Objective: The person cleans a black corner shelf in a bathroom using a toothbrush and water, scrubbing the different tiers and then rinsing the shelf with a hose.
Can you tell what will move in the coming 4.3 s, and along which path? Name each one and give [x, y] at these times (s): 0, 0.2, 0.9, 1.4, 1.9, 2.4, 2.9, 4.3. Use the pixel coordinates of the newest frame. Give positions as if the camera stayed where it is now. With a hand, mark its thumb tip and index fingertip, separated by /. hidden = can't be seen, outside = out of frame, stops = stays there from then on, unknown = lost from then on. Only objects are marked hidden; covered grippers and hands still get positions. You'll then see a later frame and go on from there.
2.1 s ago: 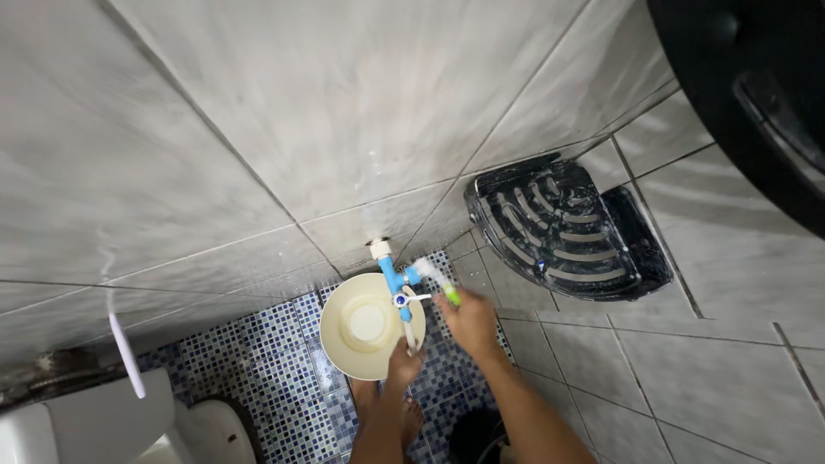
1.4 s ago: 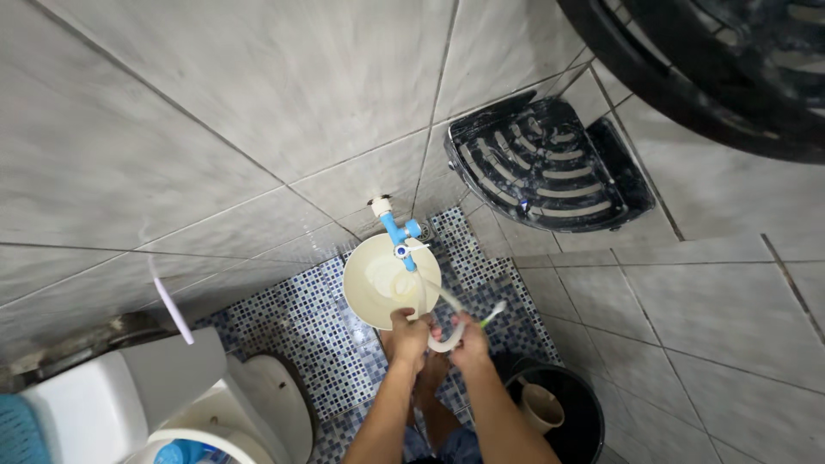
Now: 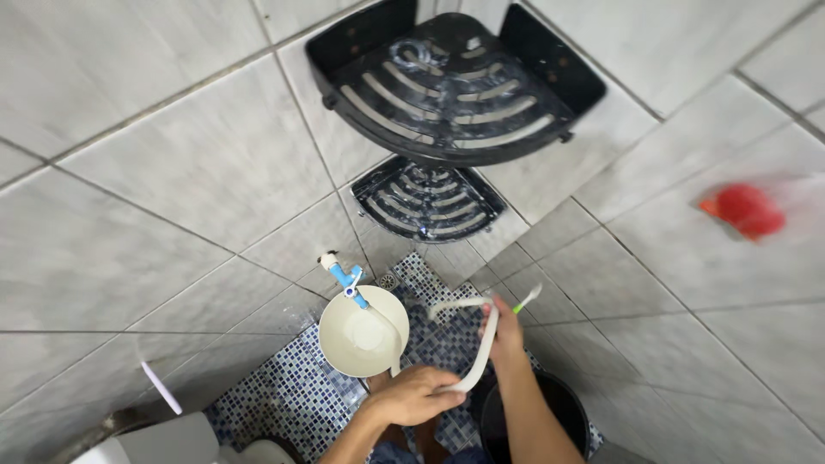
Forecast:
green and white toothbrush: [521, 305] [533, 307] [527, 360] [497, 342] [463, 358] [500, 415] [494, 416] [516, 412]
white flexible hose: [472, 378] [449, 390] [501, 287] [464, 355] [362, 395] outside [365, 354] [376, 343]
left hand: [459, 398]/[456, 392] [448, 369]/[440, 392] [502, 301]/[500, 306] [437, 315]/[461, 312] [382, 288]/[390, 271] [251, 222]/[258, 162] [514, 150]/[514, 107] [341, 329]/[344, 304]
right hand: [495, 292]/[487, 305] [505, 306]/[497, 309] [511, 365]/[495, 360] [465, 355]/[462, 336] [423, 370]/[426, 347] [476, 426]/[474, 416] [474, 429]/[467, 421] [501, 430]/[497, 429]

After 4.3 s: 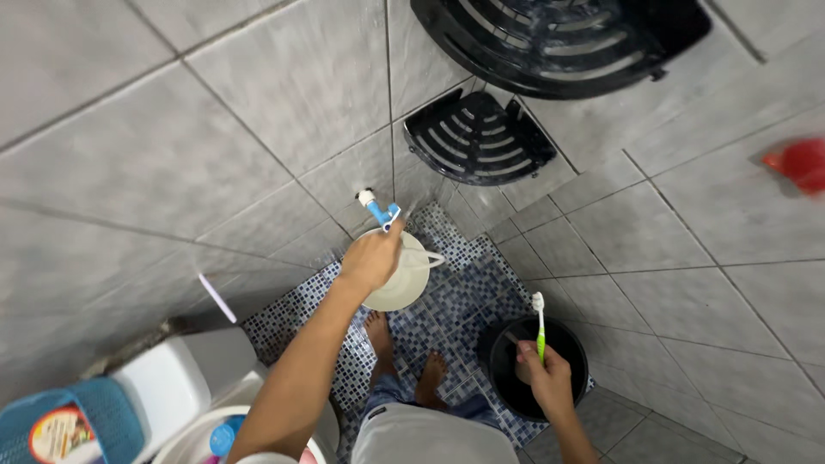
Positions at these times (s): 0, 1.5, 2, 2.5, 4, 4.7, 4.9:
green and white toothbrush: [541, 333] outside outside outside outside outside outside
left hand: [398, 241]/[401, 219] [450, 148]/[436, 127] outside [455, 5]/outside [446, 19]/outside [449, 33]/[400, 10] [448, 25]/outside
right hand: [526, 346]/[521, 345] [651, 36]/outside [555, 27]/[548, 14] outside/[528, 13] outside [593, 31]/[593, 39] [590, 44]/[593, 52]

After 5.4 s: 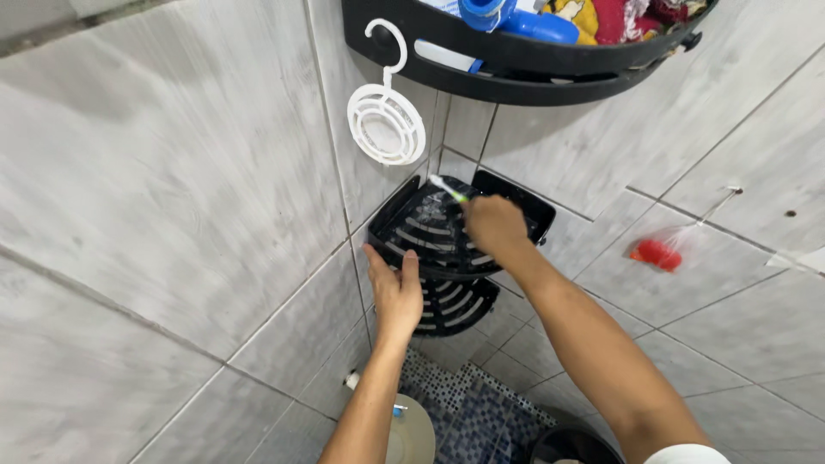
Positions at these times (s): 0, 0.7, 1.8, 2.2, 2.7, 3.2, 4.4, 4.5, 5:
green and white toothbrush: [459, 196] [479, 175] [572, 206] [538, 195] [496, 180] [550, 189] [555, 196] [555, 197] [549, 221]
left hand: [412, 254]/[364, 246] [415, 254]/[370, 245] [408, 250]/[364, 242] [412, 244]/[366, 236] [416, 248]/[370, 240] [432, 248]/[418, 232] [455, 260]/[427, 235] [456, 264]/[424, 233] [452, 263]/[421, 230]
right hand: [473, 202]/[483, 211] [487, 186]/[504, 191] [590, 221]/[619, 232] [552, 195]/[557, 196] [524, 186]/[534, 192] [579, 192]/[582, 192] [561, 201]/[566, 201] [576, 198]/[577, 194] [543, 215]/[561, 214]

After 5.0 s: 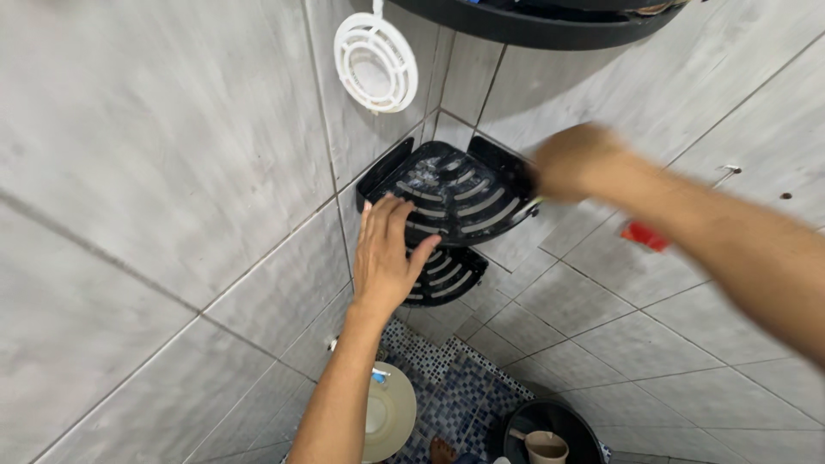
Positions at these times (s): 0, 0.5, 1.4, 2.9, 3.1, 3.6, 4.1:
green and white toothbrush: [538, 201] [441, 228] [411, 207] [444, 197] [461, 184] [459, 194] [444, 218]
left hand: [437, 238]/[408, 203] [380, 245]/[360, 217] [409, 233]/[353, 218] [410, 237]/[354, 223] [411, 239]/[354, 223] [408, 240]/[353, 224] [407, 243]/[348, 227]
right hand: [532, 194]/[551, 194] [453, 230]/[480, 235] [435, 208]/[438, 211] [459, 203]/[464, 211] [476, 188]/[496, 198] [473, 200]/[483, 213] [460, 231]/[473, 238]

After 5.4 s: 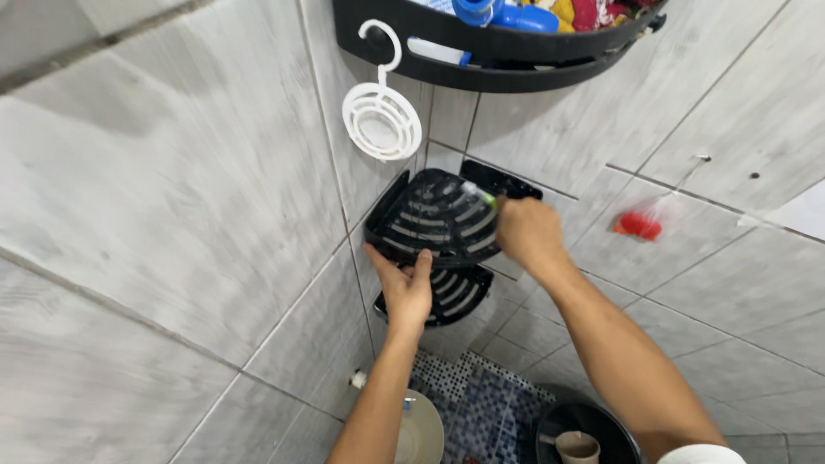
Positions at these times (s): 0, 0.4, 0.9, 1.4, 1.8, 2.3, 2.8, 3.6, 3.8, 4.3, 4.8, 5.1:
green and white toothbrush: [487, 197] [481, 197] [502, 200] [483, 218] [504, 224] [491, 240] [546, 204] [512, 217] [502, 223] [505, 218] [478, 231] [515, 207]
left hand: [427, 256]/[369, 249] [426, 255]/[367, 247] [428, 254]/[369, 248] [429, 249]/[367, 242] [427, 255]/[398, 255] [435, 254]/[404, 247] [447, 251]/[414, 246] [433, 247]/[390, 241] [434, 246]/[400, 220] stops
right hand: [500, 211]/[501, 212] [497, 214]/[502, 216] [524, 217]/[513, 211] [506, 230]/[493, 222] [526, 237]/[522, 236] [512, 246]/[498, 239] [562, 215]/[548, 205] [528, 219]/[514, 214] [522, 215]/[511, 213] [525, 213]/[516, 213] [502, 226]/[490, 229] [539, 202]/[527, 201]

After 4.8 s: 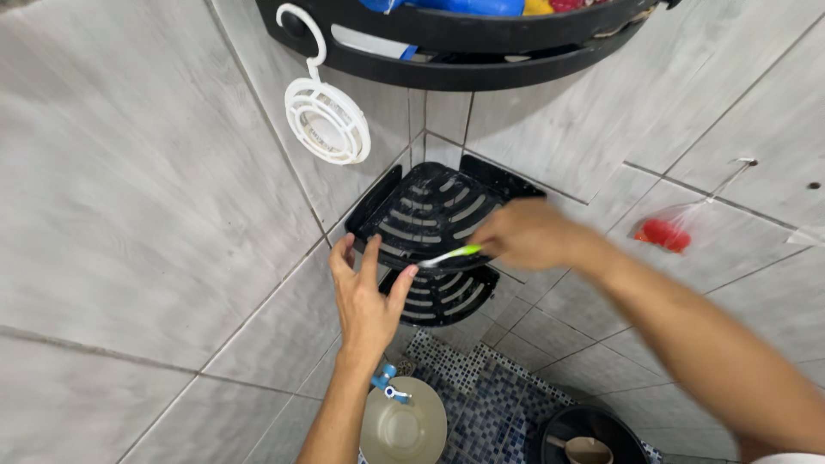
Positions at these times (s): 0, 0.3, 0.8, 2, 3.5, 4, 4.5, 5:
green and white toothbrush: [465, 250] [510, 224] [482, 235] [469, 264] [452, 212] [459, 198] [450, 190] [441, 184]
left hand: [414, 269]/[375, 236] [408, 267]/[371, 237] [408, 271]/[372, 240] [425, 273]/[408, 262] [434, 284]/[416, 271] stops
right hand: [492, 246]/[479, 248] [537, 221]/[524, 217] [498, 218]/[489, 216] [505, 261]/[511, 265] [465, 189]/[470, 194] [472, 177]/[477, 171] [445, 175]/[455, 179] [452, 160]/[455, 154]

